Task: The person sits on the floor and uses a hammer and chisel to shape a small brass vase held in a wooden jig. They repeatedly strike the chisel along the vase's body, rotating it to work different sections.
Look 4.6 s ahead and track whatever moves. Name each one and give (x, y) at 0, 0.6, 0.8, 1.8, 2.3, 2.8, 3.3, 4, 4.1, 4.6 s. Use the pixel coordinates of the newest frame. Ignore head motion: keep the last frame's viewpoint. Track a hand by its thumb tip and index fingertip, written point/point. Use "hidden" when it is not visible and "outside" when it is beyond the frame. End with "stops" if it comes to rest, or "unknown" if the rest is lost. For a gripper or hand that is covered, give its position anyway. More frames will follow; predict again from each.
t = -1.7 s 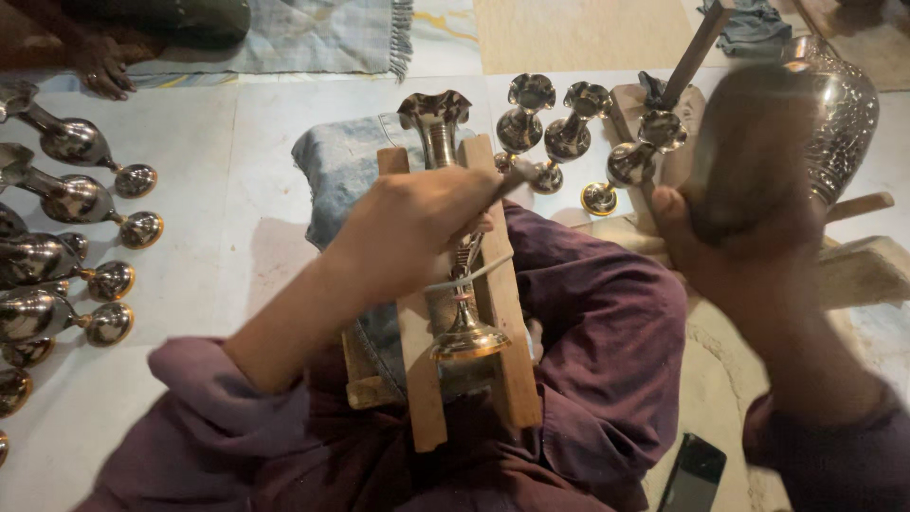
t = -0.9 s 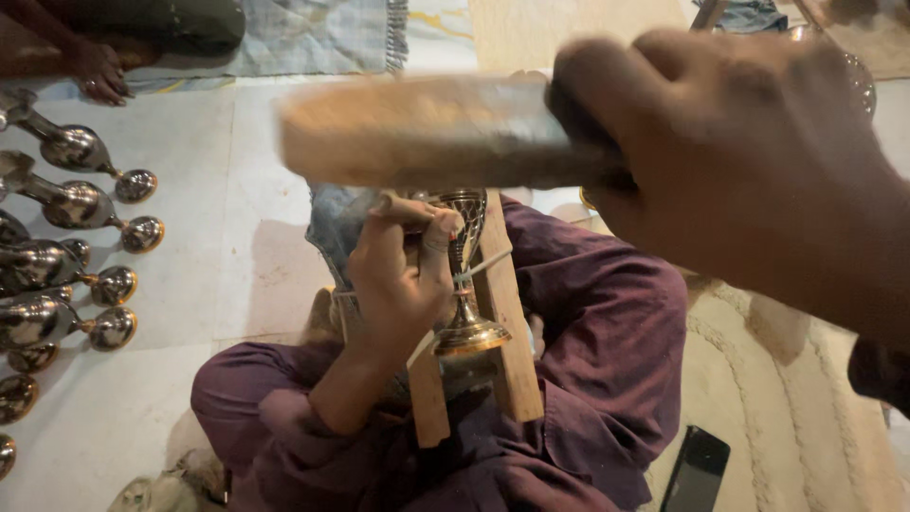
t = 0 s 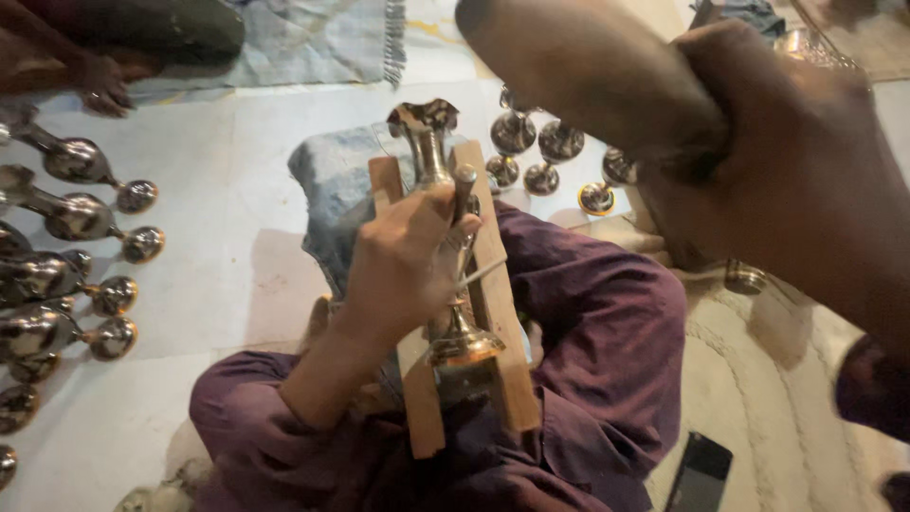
wooden mallet stick: (640, 100) (713, 136) (670, 206) (707, 228) (673, 167) (546, 158) (559, 172) (563, 168) (618, 148) (706, 210)
slim metal chisel: (461, 202) (498, 202) (512, 202) (541, 226) (486, 209) (443, 240) (449, 232) (458, 221) (459, 219) (497, 191)
left hand: (474, 224)/(458, 192) (485, 229)/(483, 203) (487, 227)/(495, 206) (498, 245)/(514, 231) (489, 229)/(482, 197) (460, 234)/(440, 229) (452, 253)/(436, 245) (467, 232)/(452, 228) (475, 227)/(456, 214) (504, 221)/(495, 194)
right hand: (658, 167)/(665, 103) (644, 192)/(683, 149) (651, 218)/(684, 169) (656, 284)/(702, 226) (664, 225)/(673, 140) (602, 190)/(513, 114) (582, 209)/(491, 136) (645, 178)/(582, 99) (675, 183)/(622, 94) (687, 278)/(708, 212)

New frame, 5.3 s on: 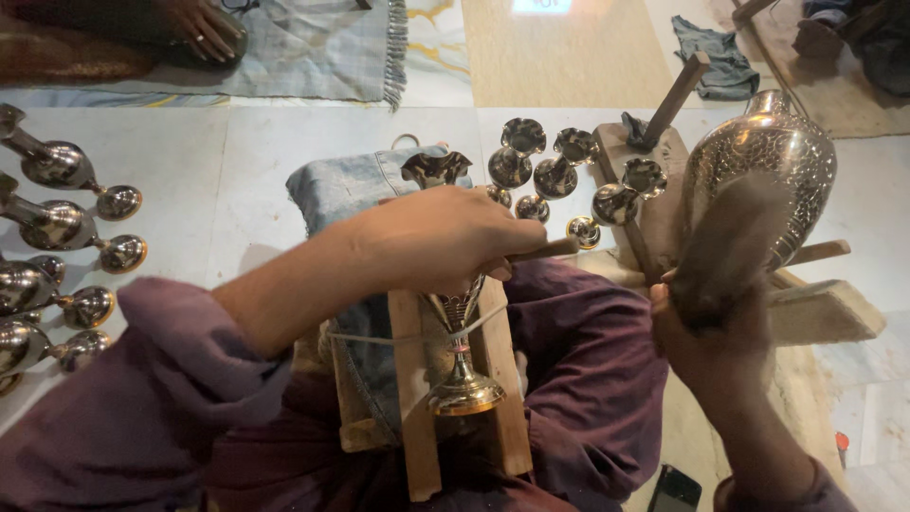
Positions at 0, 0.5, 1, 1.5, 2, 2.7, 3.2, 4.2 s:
wooden mallet stick: (722, 263) (626, 173) (523, 138) (503, 236) (656, 273) (645, 315) (714, 344) (662, 145)
slim metal chisel: (529, 253) (460, 215) (422, 233) (454, 226) (487, 218) (530, 270) (536, 258) (466, 230)
left hand: (499, 273)/(512, 253) (473, 245)/(465, 207) (448, 242)/(433, 239) (429, 272)/(412, 270) (492, 253)/(494, 204) (485, 278)/(520, 276) (487, 271)/(517, 264) (476, 262)/(473, 222)
right hand: (653, 290)/(704, 249) (663, 219)/(646, 141) (602, 159)/(539, 96) (553, 249)/(475, 169) (629, 332)/(653, 255) (645, 344)/(680, 297) (642, 352)/(707, 322) (670, 218)/(658, 136)

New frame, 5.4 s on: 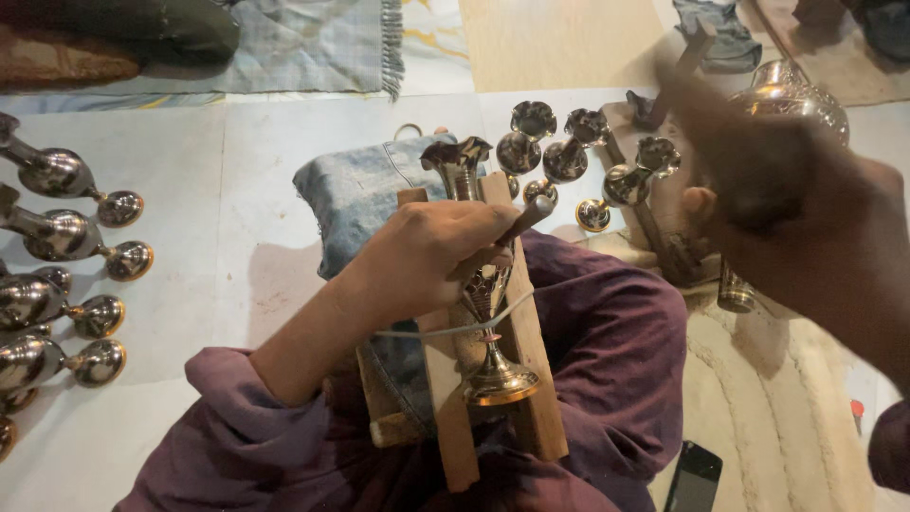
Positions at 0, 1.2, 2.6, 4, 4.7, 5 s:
wooden mallet stick: (739, 156) (649, 189) (634, 228) (674, 233) (562, 124) (437, 97)
slim metal chisel: (518, 228) (488, 237) (494, 202) (548, 229) (451, 220) (431, 223)
left hand: (502, 256)/(512, 223) (496, 252)/(498, 225) (497, 237)/(495, 183) (515, 254)/(517, 230) (476, 226)/(458, 214) (464, 233)/(443, 233)
right hand: (694, 205)/(726, 147) (687, 216)/(696, 152) (633, 260)/(651, 218) (660, 254)/(713, 210) (605, 119)/(574, 62) (533, 117)/(505, 61)

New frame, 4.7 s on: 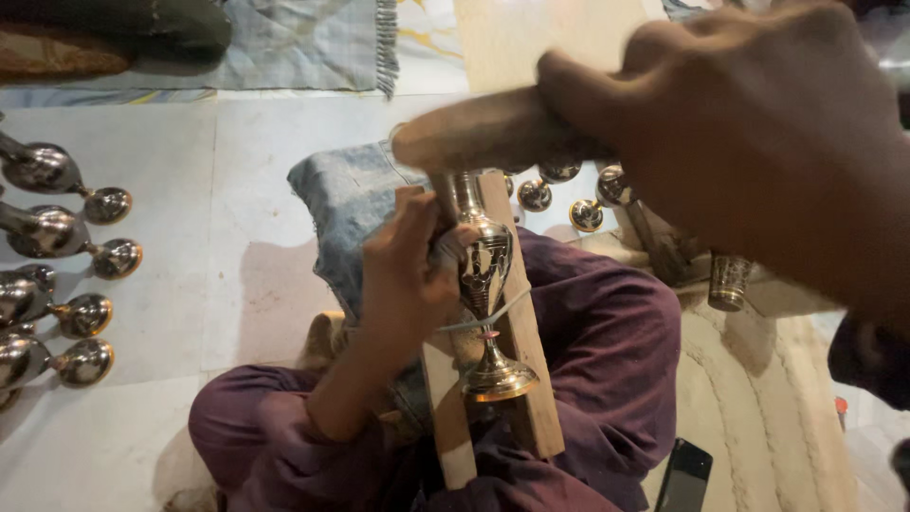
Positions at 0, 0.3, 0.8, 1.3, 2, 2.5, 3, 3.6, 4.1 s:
wooden mallet stick: (555, 125) (432, 96) (531, 107) (731, 225) (699, 166) (513, 88) (545, 62) (597, 345) (547, 337)
slim metal chisel: (444, 220) (424, 224) (438, 214) (517, 249) (495, 219) (433, 218) (408, 232) (460, 318) (545, 356)
small brass vase: (481, 266) (481, 266) (481, 266) (481, 266) (481, 266) (481, 266) (481, 266) (477, 250) (450, 253)
left hand: (469, 227)/(451, 215) (457, 234)/(436, 233) (463, 229)/(446, 222) (493, 266)/(519, 241) (495, 242)/(503, 211) (459, 228)/(443, 218) (443, 237)/(428, 239) (496, 327)/(483, 317) (576, 356)/(547, 332)
right hand: (597, 121)/(567, 65) (526, 118)/(499, 62) (607, 144)/(584, 81) (675, 234)/(707, 201) (681, 196)/(698, 136) (567, 129)/(551, 68) (450, 144)/(385, 62) (574, 392)/(556, 336) (544, 369)/(528, 333)

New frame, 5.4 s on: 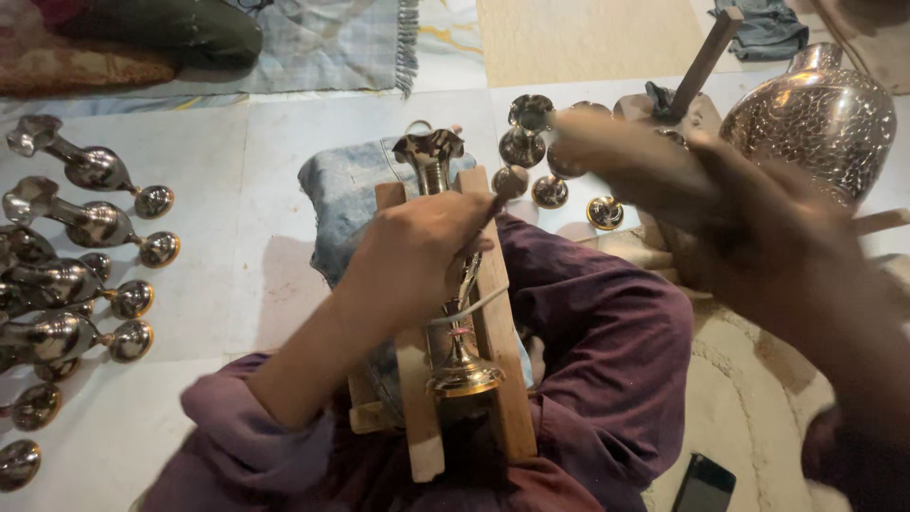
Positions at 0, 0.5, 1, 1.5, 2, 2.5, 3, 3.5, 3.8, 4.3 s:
wooden mallet stick: (675, 185) (659, 260) (668, 182) (595, 136) (547, 156) (697, 147) (727, 263) (679, 197) (643, 131) (504, 165)
slim metal chisel: (492, 210) (536, 222) (513, 200) (441, 222) (442, 244) (493, 210) (553, 246) (480, 207) (464, 210) (441, 259)
left hand: (485, 241)/(493, 207) (480, 238)/(506, 230) (494, 232)/(491, 208) (468, 237)/(448, 225) (467, 244)/(453, 246) (475, 247)/(487, 210) (503, 249)/(520, 247) (490, 238)/(480, 198) (480, 237)/(463, 211) (468, 256)/(455, 248)
right hand: (691, 231)/(701, 149) (655, 299)/(691, 238) (682, 228)/(711, 147) (660, 177)/(604, 83) (616, 174)/(535, 96) (720, 203)/(706, 112) (677, 283)/(711, 243) (690, 224)/(718, 164) (666, 167)/(662, 79) (483, 159)/(453, 116)

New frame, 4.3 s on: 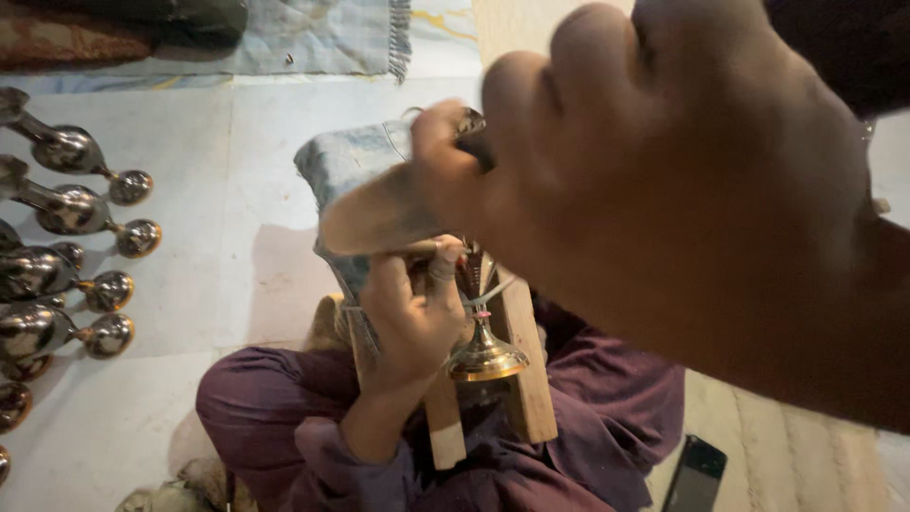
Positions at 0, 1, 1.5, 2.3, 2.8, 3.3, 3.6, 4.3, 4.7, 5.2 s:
wooden mallet stick: (498, 156) (674, 178) (728, 277) (645, 252) (604, 126) (485, 224) (507, 215) (656, 169) (714, 231) (648, 283)
slim metal chisel: (424, 250) (496, 215) (554, 254) (447, 210) (443, 220) hidden hidden hidden (536, 218) (563, 244)
left hand: (451, 247)/(439, 240) (483, 240)/(487, 209) (510, 250)/(540, 246) (471, 226)/(458, 211) (467, 234)/(452, 224) (460, 274)/(447, 252) (468, 279)/(462, 270) (463, 259)/(468, 239) (495, 239)/(510, 224) (501, 247)/(530, 252)
right hand: (477, 150)/(448, 106) (697, 206)/(715, 157) (669, 280)/(696, 262) (650, 282)/(659, 252) (667, 138)/(658, 89) (572, 217)/(549, 144) (570, 226)/(537, 142) (705, 167)/(712, 142) (697, 248)/(739, 223) (634, 304)/(666, 289)

